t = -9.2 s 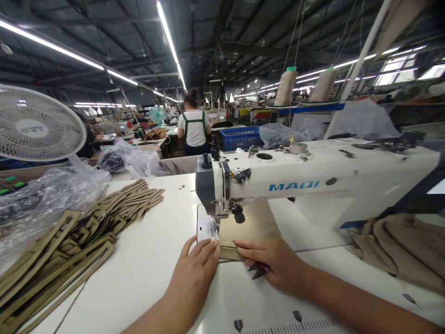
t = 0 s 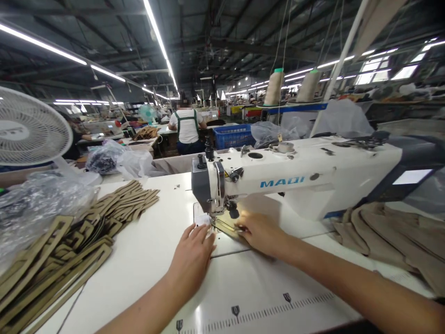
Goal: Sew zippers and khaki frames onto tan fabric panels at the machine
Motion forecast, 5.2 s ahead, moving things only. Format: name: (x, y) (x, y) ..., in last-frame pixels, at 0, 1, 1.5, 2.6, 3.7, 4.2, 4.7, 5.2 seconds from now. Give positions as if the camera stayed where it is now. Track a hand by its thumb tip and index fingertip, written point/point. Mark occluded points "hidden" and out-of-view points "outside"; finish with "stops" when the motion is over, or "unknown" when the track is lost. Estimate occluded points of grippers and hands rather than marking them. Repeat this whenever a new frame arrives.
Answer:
tan fabric panel with khaki zipper frame: (249, 219) (254, 253) (256, 241) (258, 244) (253, 230) (249, 226) (248, 226) (247, 221)
metal thread snips: hidden (237, 248) (240, 300) hidden (230, 251) (225, 224) (227, 236) (230, 249)
left hand: (212, 244)/(218, 235) (217, 247)/(222, 237) (217, 265)/(225, 253) unknown
right hand: (241, 229)/(239, 232) (245, 248)/(223, 236) (241, 286)/(228, 268) (249, 276)/(224, 265) (237, 251)/(221, 233) (222, 224)/(223, 224) unknown

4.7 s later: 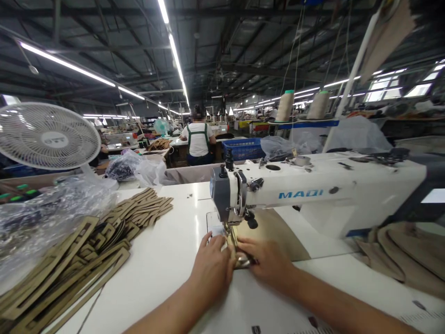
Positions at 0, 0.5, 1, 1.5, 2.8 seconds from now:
tan fabric panel with khaki zipper frame: (266, 238) (264, 234) (259, 227) (257, 224) (268, 266)
metal thread snips: (242, 249) (245, 263) (240, 250) (237, 244) (260, 303)
left hand: (232, 260)/(236, 254) (233, 251)/(236, 256) (229, 241)/(232, 248) (226, 241)/(232, 245) (229, 253)/(232, 243)

